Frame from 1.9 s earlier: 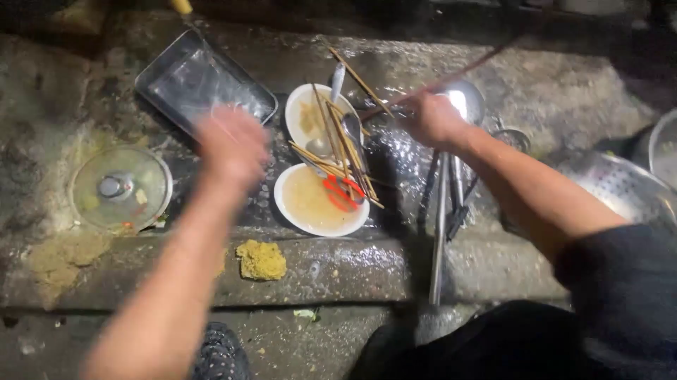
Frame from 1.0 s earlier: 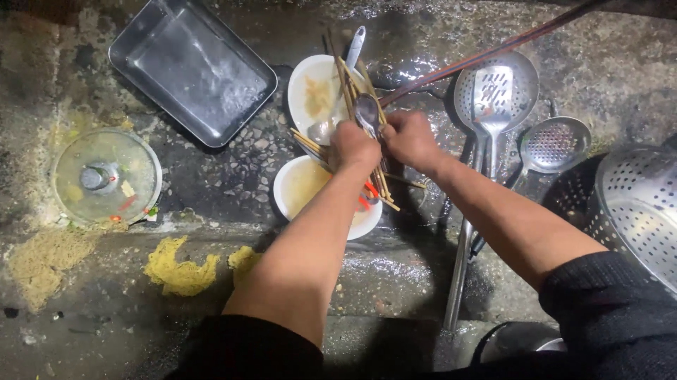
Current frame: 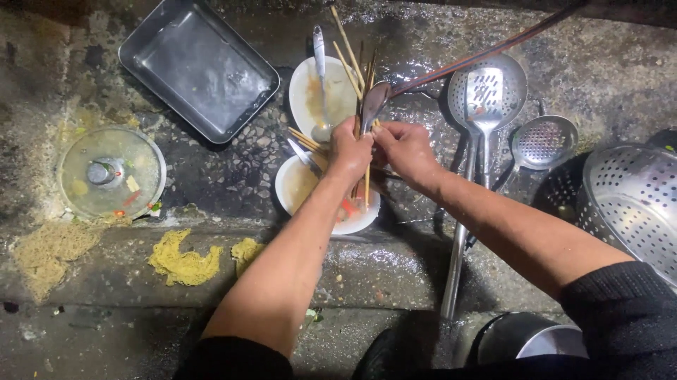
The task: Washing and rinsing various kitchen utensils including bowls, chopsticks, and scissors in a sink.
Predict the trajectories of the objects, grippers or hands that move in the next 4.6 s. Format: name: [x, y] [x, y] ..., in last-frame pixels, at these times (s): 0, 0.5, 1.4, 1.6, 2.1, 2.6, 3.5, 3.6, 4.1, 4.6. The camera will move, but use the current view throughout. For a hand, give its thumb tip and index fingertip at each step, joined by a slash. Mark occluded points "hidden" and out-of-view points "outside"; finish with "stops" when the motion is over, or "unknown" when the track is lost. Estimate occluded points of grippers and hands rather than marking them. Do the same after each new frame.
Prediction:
bundle of wooden chopsticks: [362, 121] [356, 154] [347, 203] [351, 203] [336, 192] [291, 192] [347, 108] [345, 94] [329, 149] [297, 145]
small metal spoon: [373, 106] [361, 126] [309, 104] stops
left hand: [367, 134]/[371, 129] [367, 149]/[366, 152] [355, 203]/[358, 197] [355, 204]/[361, 196] [347, 187]/[348, 192] [305, 189]/[307, 196] [345, 162]/[345, 154] [355, 162]/[344, 144] [339, 196]/[333, 174] [331, 142]/[322, 156]
right hand: [372, 130]/[367, 132] [374, 148]/[370, 155] [376, 166]/[373, 180] [365, 183]/[361, 192] [362, 176]/[358, 176] [353, 169]/[356, 164] [346, 113]/[346, 137] [336, 112]/[340, 128] [320, 179]/[319, 175] [322, 189]/[324, 163]

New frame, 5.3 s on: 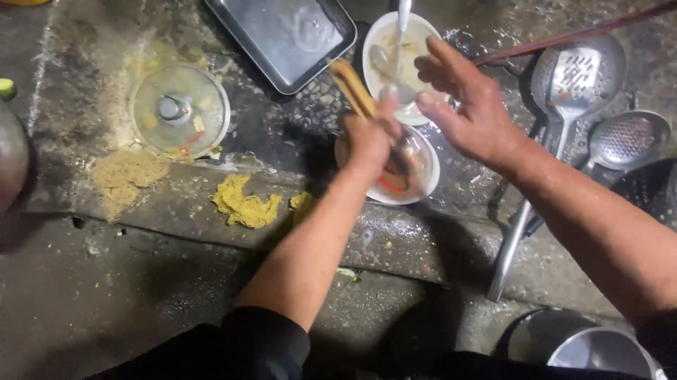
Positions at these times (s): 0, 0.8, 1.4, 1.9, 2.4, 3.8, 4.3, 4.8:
bundle of wooden chopsticks: [370, 116] [339, 52] [347, 119] [428, 77] [431, 108] [410, 128] [444, 43] [419, 87]
yellow scrubbing cloth: [301, 205] [301, 205] [389, 95] [449, 57] outside [478, 111] outside [487, 7]
left hand: [402, 104]/[391, 109] [358, 45]/[348, 42] [371, 136]/[365, 145] [403, 124]/[404, 113] [411, 137]/[403, 126] [402, 153]/[394, 135] [472, 64]/[455, 69] [449, 63]/[437, 62]
right hand: [417, 103]/[425, 45] [340, 161]/[348, 127] [374, 92]/[376, 67] [438, 34]/outside outside [440, 140]/[450, 119] outside outside

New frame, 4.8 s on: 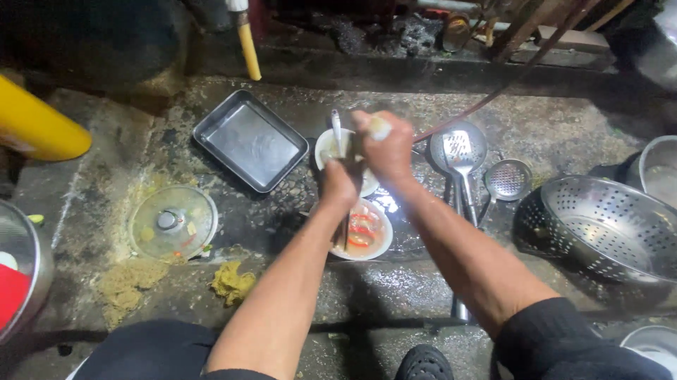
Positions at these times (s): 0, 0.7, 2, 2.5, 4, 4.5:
bundle of wooden chopsticks: [354, 174] [289, 147] [279, 156] [284, 167] [359, 187] [369, 188]
yellow scrubbing cloth: [378, 127] [339, 176] [353, 176] [345, 181] [369, 159] [407, 152]
left hand: [369, 158]/[362, 159] [280, 120]/[301, 140] [287, 132]/[308, 158] [289, 142]/[299, 165] [360, 196]/[361, 192] [369, 205]/[363, 201]
right hand: [351, 115]/[357, 122] [326, 190]/[324, 162] [336, 170]/[345, 181] [331, 176]/[343, 184] [362, 156]/[376, 139] [380, 147]/[391, 149]

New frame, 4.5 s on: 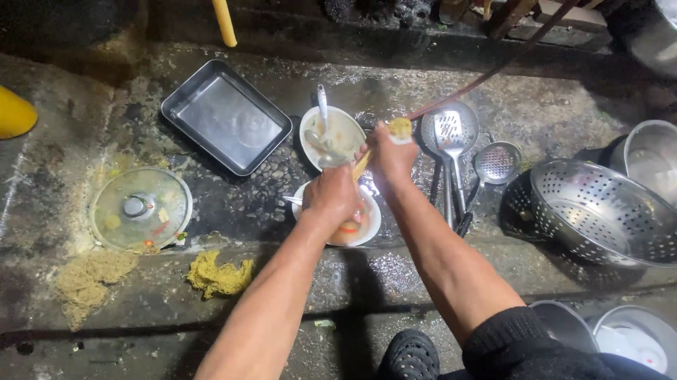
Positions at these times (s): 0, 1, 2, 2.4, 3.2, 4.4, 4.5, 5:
bundle of wooden chopsticks: [358, 169] [355, 156] [350, 150] [354, 175] [357, 163] [245, 159] [266, 154] [222, 142]
yellow scrubbing cloth: [399, 130] [373, 111] [370, 114] [380, 118] [394, 110] [333, 153] [347, 156] [299, 225]
left hand: [357, 187]/[350, 182] [361, 188]/[362, 200] [357, 174]/[361, 190] [363, 215]/[351, 224] [357, 188]/[353, 192] [214, 128]/[238, 150] [236, 126]/[260, 149] [224, 114]/[233, 133]
right hand: [370, 124]/[381, 126] [366, 117]/[404, 101] [341, 120]/[351, 119] [358, 126]/[359, 123] [362, 108]/[369, 113] [308, 154]/[316, 161] [316, 153]/[324, 157] [298, 224]/[311, 214]

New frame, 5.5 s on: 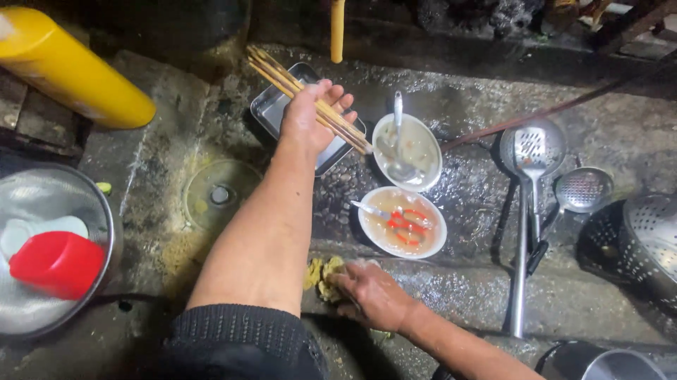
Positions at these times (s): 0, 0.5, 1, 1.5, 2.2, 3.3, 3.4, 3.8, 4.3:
bundle of wooden chopsticks: [310, 100] [358, 92] [314, 98] [343, 107] [356, 77] [357, 83] [327, 89] [315, 93] [309, 100]
yellow scrubbing cloth: [334, 279] [341, 280] [349, 282] stops
left hand: [323, 84]/[325, 90] [367, 84]/[389, 91] [336, 81]/[358, 70] [340, 80]/[348, 85] [344, 52]/[359, 54] [306, 71]/[331, 70] [314, 75]/[333, 71] [317, 84]/[339, 69] [328, 91]/[351, 79]
right hand: [342, 301]/[335, 280] [373, 109]/[371, 100] [351, 116]/[357, 86] [385, 35]/outside outside [327, 80]/[346, 69] [348, 79]/[350, 56] [320, 100]/[315, 76] [323, 91]/[320, 70]

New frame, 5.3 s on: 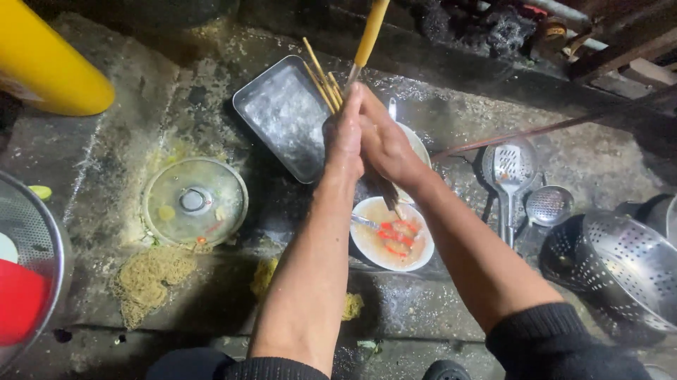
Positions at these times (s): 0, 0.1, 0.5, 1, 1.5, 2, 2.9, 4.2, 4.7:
bundle of wooden chopsticks: [349, 121] [338, 134] [353, 123] [350, 123] [351, 132] [366, 138] [351, 131] [349, 132] [364, 129]
left hand: [354, 84]/[362, 107] [340, 85]/[352, 112] [372, 107]/[384, 130] [376, 123]/[383, 140] [338, 59]/[339, 76] [358, 61]/[366, 85] [345, 68]/[354, 74] [354, 73]/[357, 81] [348, 85]/[349, 78]
right hand: [355, 134]/[353, 93] [386, 139]/[383, 111] [415, 149]/[401, 145] [379, 163]/[376, 140] [364, 170]/[357, 162] [370, 150]/[354, 153] [364, 165]/[347, 194] [347, 165]/[347, 186] [361, 162]/[364, 178]

